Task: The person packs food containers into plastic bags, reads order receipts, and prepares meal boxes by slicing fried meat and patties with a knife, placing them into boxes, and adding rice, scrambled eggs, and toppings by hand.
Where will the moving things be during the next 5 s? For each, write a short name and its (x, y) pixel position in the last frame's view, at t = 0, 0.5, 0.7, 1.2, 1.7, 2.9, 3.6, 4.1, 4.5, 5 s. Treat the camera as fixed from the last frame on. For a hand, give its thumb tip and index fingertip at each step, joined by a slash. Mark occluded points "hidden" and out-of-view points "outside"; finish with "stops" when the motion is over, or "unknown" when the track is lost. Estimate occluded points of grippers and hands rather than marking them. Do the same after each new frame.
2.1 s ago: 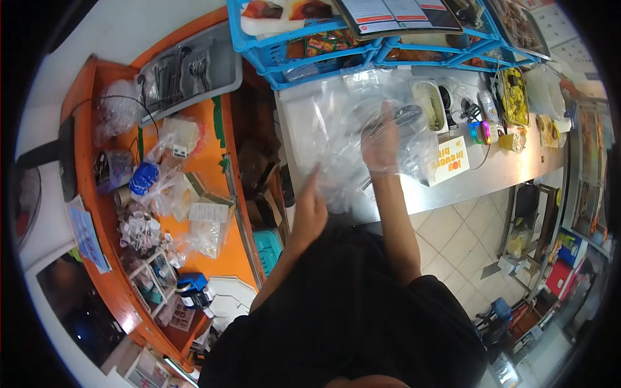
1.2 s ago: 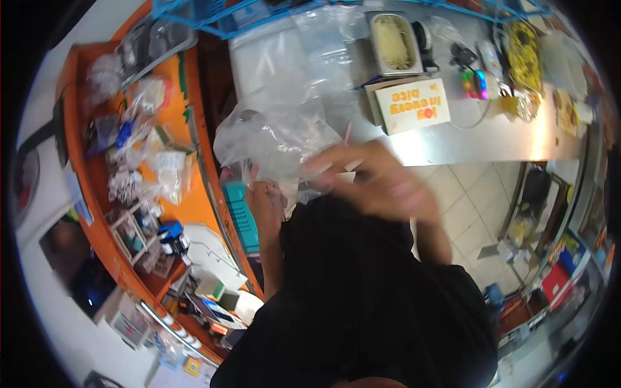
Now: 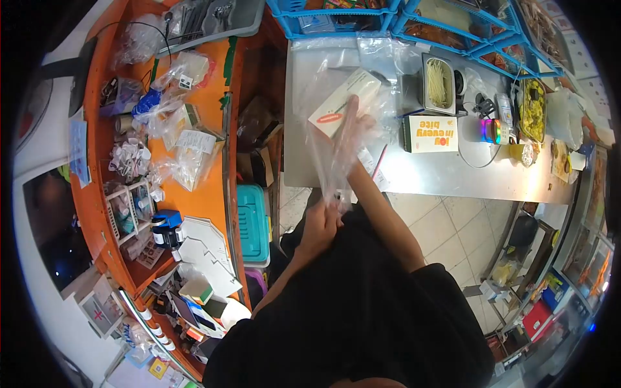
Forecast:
clear plastic bag: (342, 126) (344, 158) (331, 178) (337, 182) (318, 180) (344, 170) (322, 161) (318, 164) (317, 54) (327, 171)
white meal box with orange lettering: (344, 105) (330, 119) (317, 158) (328, 169) (328, 169) hidden hidden hidden hidden hidden
white meal box with orange lettering: (432, 134) (432, 134) (432, 134) (430, 134) (431, 141) (341, 169) (332, 145) (340, 191) (340, 44) (338, 173)
left hand: (332, 204)/(333, 194) (327, 237)/(316, 228) (313, 155)/(305, 135) (281, 172)/(286, 174) (280, 162)/(283, 151) (310, 189)/(306, 141) (330, 154)/(322, 138) (331, 125)/(324, 104) (291, 78)/(286, 57) (323, 163)/(320, 162)
right hand: (347, 101)/(353, 111) (320, 138)/(340, 116) (310, 184)/(311, 164) (434, 149)/(427, 120) (421, 170)/(435, 134) (364, 188)/(384, 139) (329, 189)/(324, 168) (332, 107)/(329, 117) (426, 105)/(427, 104) (454, 89)/(454, 90)

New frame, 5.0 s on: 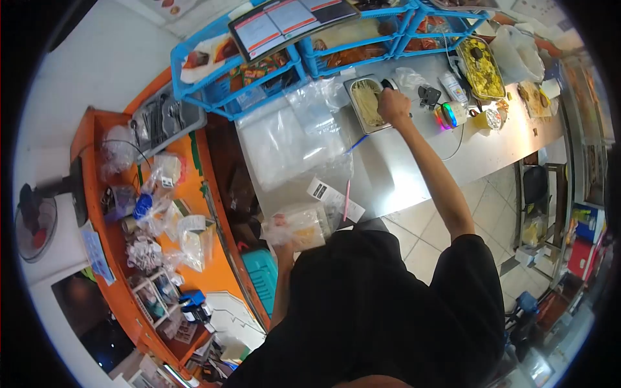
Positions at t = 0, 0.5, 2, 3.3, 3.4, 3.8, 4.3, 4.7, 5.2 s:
clear plastic bag: (293, 228) (302, 226) (302, 211) (303, 217) (302, 216) (302, 216) (302, 217) (304, 219) (299, 218)
white meal box with orange lettering: (301, 227) (303, 223) (313, 208) (314, 210) (313, 209) (312, 208) (307, 215) (309, 216) (304, 212)
paper order receipt: (336, 200) (336, 200) (336, 200) (336, 200) (336, 200) (336, 200) (336, 200) (320, 177) (368, 191)
left hand: (286, 223)/(285, 222) (297, 241)/(288, 224) (291, 226)/(291, 222) (292, 228)/(295, 225) (296, 231)/(296, 228) (300, 231)/(296, 226) (297, 228)/(294, 223) (296, 237)/(296, 225) (375, 186)/(360, 160)
right hand: (383, 101)/(384, 103) (324, 171)/(324, 165) (298, 230)/(297, 222) (299, 228)/(303, 216) (299, 228)/(301, 220) (304, 226)/(304, 226) (345, 190)/(345, 189) (324, 176)/(330, 172) (372, 178)/(378, 169)

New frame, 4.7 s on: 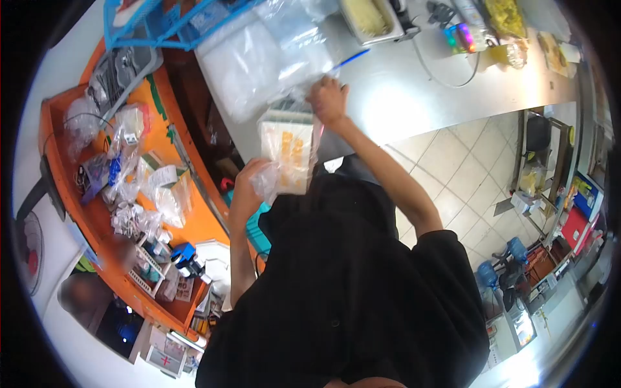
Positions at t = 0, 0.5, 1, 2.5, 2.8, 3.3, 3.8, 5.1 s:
clear plastic bag: (283, 157) (309, 133) stops
white meal box with orange lettering: (288, 153) (314, 121) stops
paper order receipt: (303, 99) (382, 120) (373, 113) (336, 205) (293, 160) (297, 156) (328, 127) (330, 123)
left hand: (276, 181)/(274, 165) (388, 119)/(358, 77) (350, 83)/(349, 77) (342, 188)/(338, 181) (286, 174)/(287, 182) (287, 192)/(286, 194) (338, 167)/(339, 165) (263, 76)/(259, 75)
right hand: (308, 98)/(315, 93) (379, 103)/(389, 90) (420, 69)/(417, 56) (352, 158)/(353, 155) (301, 113)/(299, 105) (414, 20)/(411, 22) (410, 43)/(412, 43) (385, 99)/(396, 112)

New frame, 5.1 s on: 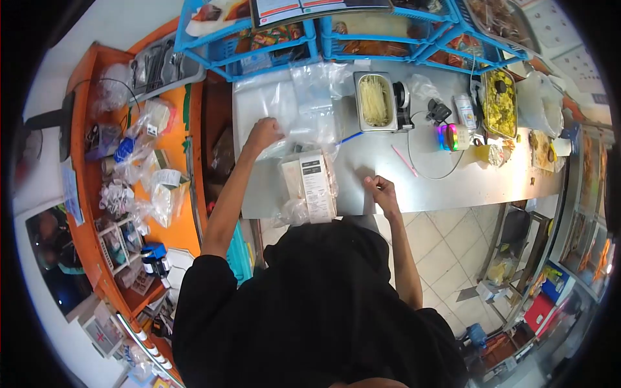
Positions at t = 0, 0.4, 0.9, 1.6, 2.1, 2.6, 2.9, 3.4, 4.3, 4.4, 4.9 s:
clear plastic bag: (272, 112) (256, 114) (282, 101) (368, 162) (482, 171) (511, 209) (501, 205) (492, 235) (401, 168) (442, 155) (435, 165)
plastic cup of yellow drink: (489, 154) (489, 154) (489, 154) (489, 154) (489, 154) (489, 154) (489, 154) (489, 154) (496, 190) (460, 211) (429, 144)
left hand: (279, 131)/(276, 128) (239, 86)/(240, 92) (227, 96)/(247, 102) (282, 125)/(299, 133) (484, 199)/(474, 196) (488, 207)/(479, 201) (469, 189)/(465, 197) (446, 243)/(443, 247) (402, 154)/(396, 122) (435, 165)/(446, 131) (441, 200)/(436, 199)
right hand: (366, 179)/(372, 191) (379, 174)/(380, 190) (341, 162)/(327, 119) (444, 164)/(427, 154) (470, 203)/(482, 185) (527, 217)/(532, 199) (513, 245)/(522, 229) (522, 251)/(528, 249) (496, 203)/(504, 172) (474, 224)/(466, 191) (440, 153)/(451, 138)

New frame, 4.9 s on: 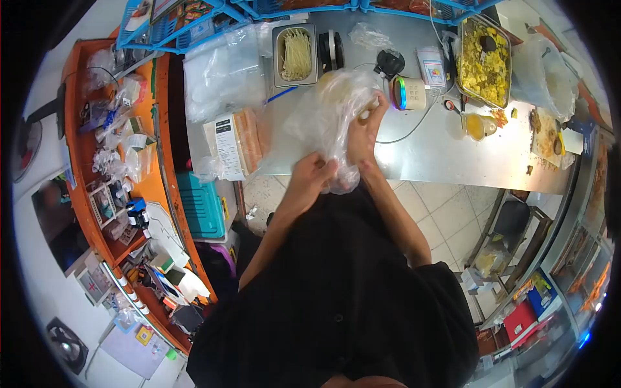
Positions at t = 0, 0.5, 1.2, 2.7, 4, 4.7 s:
clear plastic bag: (335, 121) (307, 135) (305, 135) (294, 124) (247, 102) (282, 134)
plastic cup of yellow drink: (344, 97) (324, 140) (323, 145) (319, 131) stops
left hand: (338, 165)/(335, 164) (279, 140)/(294, 138) (280, 127)/(279, 126) (185, 161)/(190, 137) (105, 66)/(106, 64) (291, 143)/(287, 132)
right hand: (345, 106)/(373, 89) (332, 129)/(332, 125) (307, 158)/(315, 130) (316, 142)/(331, 135) (269, 92)/(285, 91) (306, 143)/(320, 139)

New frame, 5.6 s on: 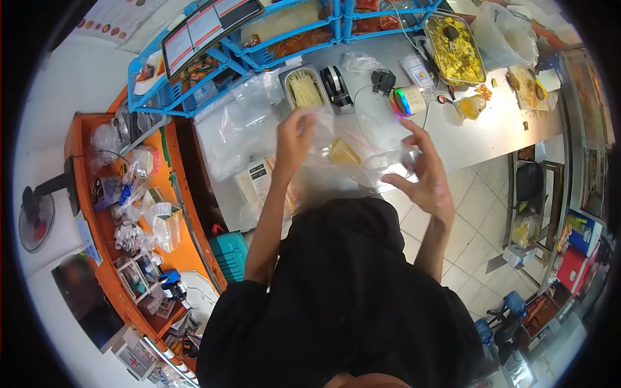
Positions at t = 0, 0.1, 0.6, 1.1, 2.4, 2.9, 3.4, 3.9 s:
clear plastic bag: (344, 160) (340, 163) (349, 153) (336, 161) (341, 163) (336, 161) (336, 159) (319, 161)
left hand: (316, 116)/(316, 110) (290, 134)/(292, 127) (329, 163)/(327, 150) (310, 144)/(319, 137) (323, 147)/(315, 130) (324, 132)/(330, 141) (298, 130)/(297, 136) (304, 148)/(310, 147)
right hand: (389, 169)/(399, 137) (418, 171)/(423, 147) (400, 117)/(392, 129) (362, 137)/(355, 139) (334, 155)/(332, 150) (330, 155)/(334, 146) (363, 191)/(364, 186) (322, 146)/(324, 141)

